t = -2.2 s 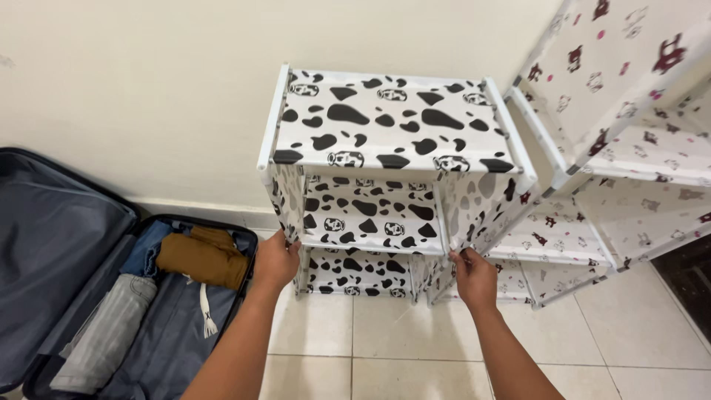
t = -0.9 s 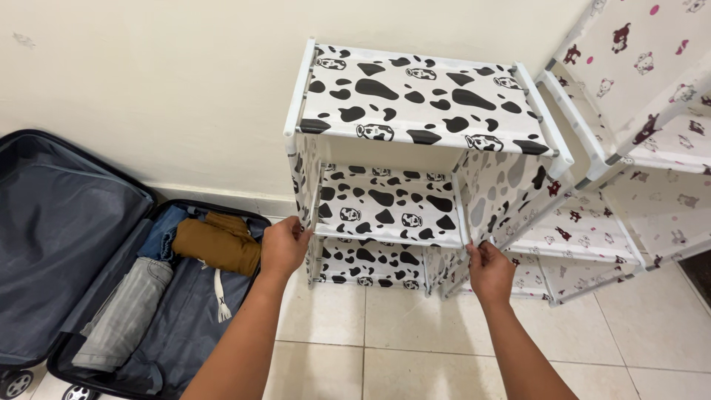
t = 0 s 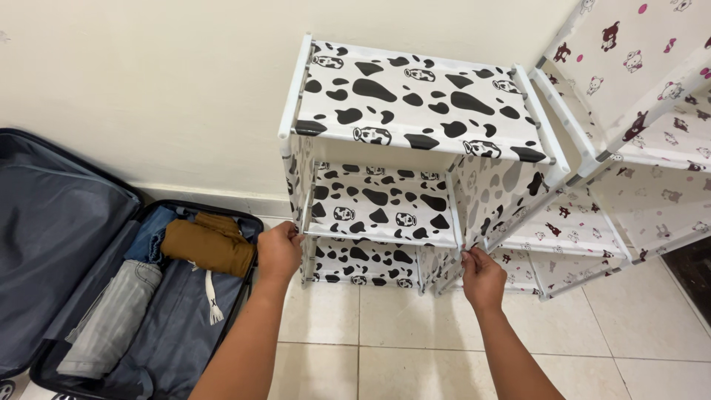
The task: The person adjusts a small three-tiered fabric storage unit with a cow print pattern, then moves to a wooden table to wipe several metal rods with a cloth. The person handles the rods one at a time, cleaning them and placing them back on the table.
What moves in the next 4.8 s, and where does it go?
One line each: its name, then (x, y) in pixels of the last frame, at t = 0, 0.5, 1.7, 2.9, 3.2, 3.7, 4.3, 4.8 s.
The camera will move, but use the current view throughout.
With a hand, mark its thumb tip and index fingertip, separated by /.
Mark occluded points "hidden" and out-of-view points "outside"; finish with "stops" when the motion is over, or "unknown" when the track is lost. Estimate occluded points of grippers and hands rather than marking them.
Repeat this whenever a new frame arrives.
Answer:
cow-print fabric shelf unit: (400, 167) (404, 166) (415, 162) (397, 159) (394, 150) (423, 154) (415, 174) (411, 176)
left hand: (299, 235)/(294, 232) (297, 234)/(293, 230) (287, 192)/(286, 185) (296, 137)/(301, 138) (303, 60)/(301, 53) (337, 72)/(319, 50) (347, 57)/(317, 33) (358, 110)/(307, 79)
right hand: (464, 253)/(468, 249) (461, 250)/(467, 249) (334, 189)/(342, 180) (320, 159)/(326, 152) (310, 159)/(315, 152) (325, 166)/(331, 158) (457, 282)/(465, 276) (457, 257)/(467, 255)

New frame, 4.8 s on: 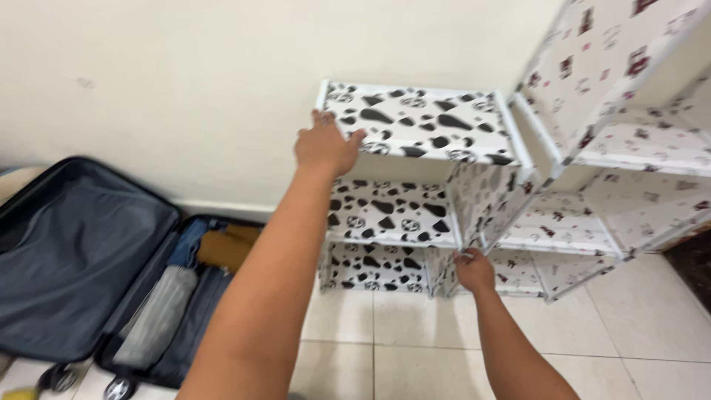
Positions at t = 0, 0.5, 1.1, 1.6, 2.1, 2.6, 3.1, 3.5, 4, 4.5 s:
cow-print fabric shelf unit: (409, 183) (410, 182) (407, 179) (393, 179) (384, 182) (382, 181) (396, 176) (409, 170) (409, 179) (413, 178)
left hand: (363, 134)/(325, 113) (358, 128)/(345, 112) (436, 227)/(436, 216) (460, 189)/(453, 192) (453, 185)/(447, 185) (452, 188)/(448, 185) (452, 210)/(452, 203) (334, 88)/(337, 87) (335, 112)/(332, 78) (372, 97)/(336, 87)
right hand: (455, 255)/(465, 254) (460, 254)/(467, 259) (464, 253)/(472, 258) (466, 252)/(472, 258) (468, 255)/(474, 261) (468, 256)/(473, 261) (466, 256)/(473, 262) (543, 215)/(530, 212) (491, 99)/(509, 93) (505, 100)/(507, 99)

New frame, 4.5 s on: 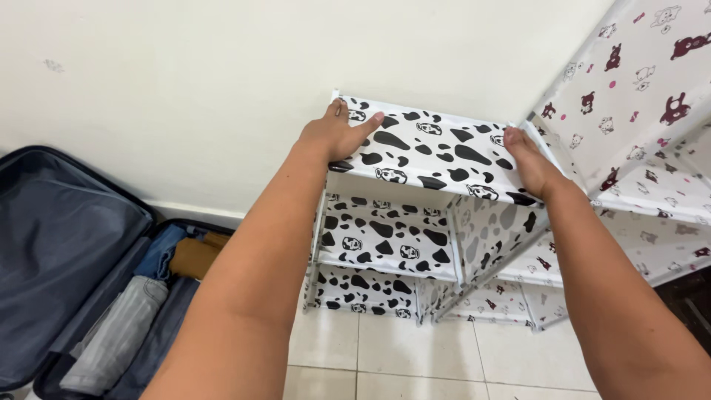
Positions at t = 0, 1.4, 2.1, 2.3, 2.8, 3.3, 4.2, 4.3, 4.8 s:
cow-print fabric shelf unit: (413, 206) (412, 209) (409, 207) (416, 209) (426, 208) (426, 195) (436, 134) (424, 144) (442, 119)
left hand: (379, 122)/(340, 106) (389, 150)/(339, 105) (354, 136)/(322, 111) (348, 137)/(322, 112) (344, 143)/(325, 115) (367, 107)/(328, 84) (375, 108)/(332, 72) (375, 105)/(340, 62) (398, 87)/(369, 55)
right hand: (508, 135)/(507, 132) (474, 160)/(495, 132) (494, 162)/(526, 136) (495, 163)/(525, 140) (496, 167)/(531, 146) (486, 135)/(511, 108) (483, 142)/(515, 112) (488, 144)/(512, 122) (480, 105)/(511, 89)

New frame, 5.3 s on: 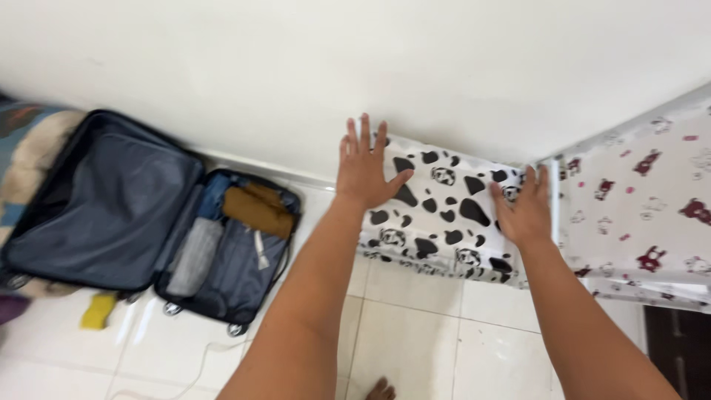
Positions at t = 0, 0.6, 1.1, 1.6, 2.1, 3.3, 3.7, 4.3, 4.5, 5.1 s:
cow-print fabric shelf unit: (444, 213) (441, 195) (432, 194) (428, 197) (442, 198) (447, 196) (441, 197) (438, 209) (407, 205) (407, 205)
left hand: (412, 173)/(382, 124) (394, 202)/(377, 166) (484, 228)/(491, 199) (483, 231)/(489, 202) (387, 188)/(364, 153) (387, 193)/(362, 157) (388, 193)/(360, 161) (400, 201)/(371, 165) (432, 231)/(423, 196) outside
right hand: (494, 187)/(534, 169) (485, 217)/(518, 194) (487, 220)/(517, 194) (485, 222)/(517, 196) (482, 220)/(514, 198) (486, 220)/(518, 197) (486, 218)/(516, 192) (507, 220)/(532, 195) (538, 254)/(548, 234) outside

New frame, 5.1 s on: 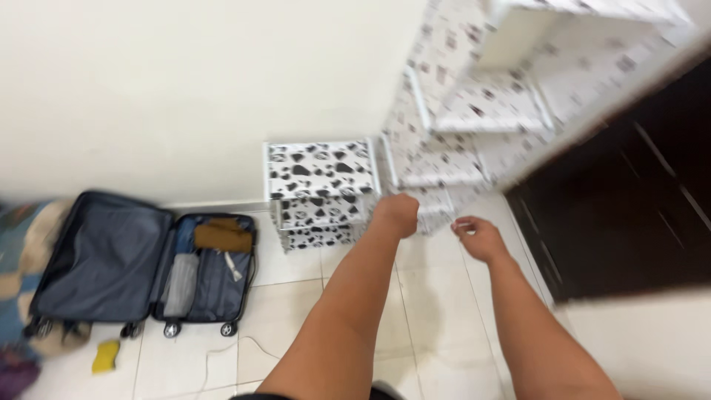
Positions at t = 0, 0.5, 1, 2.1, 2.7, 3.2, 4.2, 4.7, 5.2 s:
left hand: (409, 217)/(408, 214) (453, 282)/(448, 279) (482, 334)/(480, 331) outside outside outside outside outside outside
right hand: (454, 224)/(459, 219) (497, 311)/(503, 306) (532, 379)/(537, 372) outside outside outside outside outside outside

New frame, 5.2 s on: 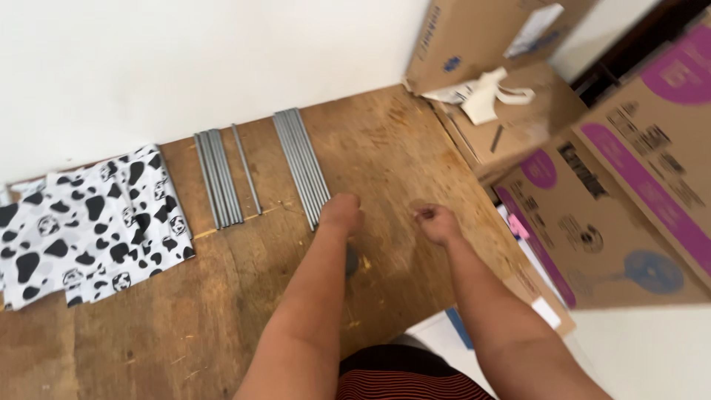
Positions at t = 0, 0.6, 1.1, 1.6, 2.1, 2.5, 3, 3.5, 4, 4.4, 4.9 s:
gray metal rod: (247, 169) (247, 169) (247, 169) (247, 169) (247, 169) (247, 169) (309, 136) (289, 151) (301, 150) (321, 136) (354, 121)
dark gray wiping cloth: (351, 261) (351, 261) (351, 261) (351, 261) (351, 261) (351, 261) (351, 261) (351, 261) (350, 219) (371, 187) (356, 134)
left hand: (358, 210)/(356, 207) (345, 214)/(329, 197) (348, 209)/(333, 185) (344, 199)/(332, 193) (327, 208)/(315, 204) (318, 208)/(312, 208) (313, 206)/(310, 206) (312, 183)/(314, 195) (310, 196)/(305, 191) (315, 180)/(317, 190) (346, 162)/(354, 183)
right hand: (414, 214)/(417, 212) (371, 215)/(370, 189) (370, 207)/(367, 179) (358, 202)/(367, 174) (344, 190)/(349, 182) (332, 196)/(335, 184) (332, 190)/(333, 184) (327, 207)/(324, 200) (350, 241)/(345, 217) (371, 183)/(375, 180) (377, 123)/(364, 119)

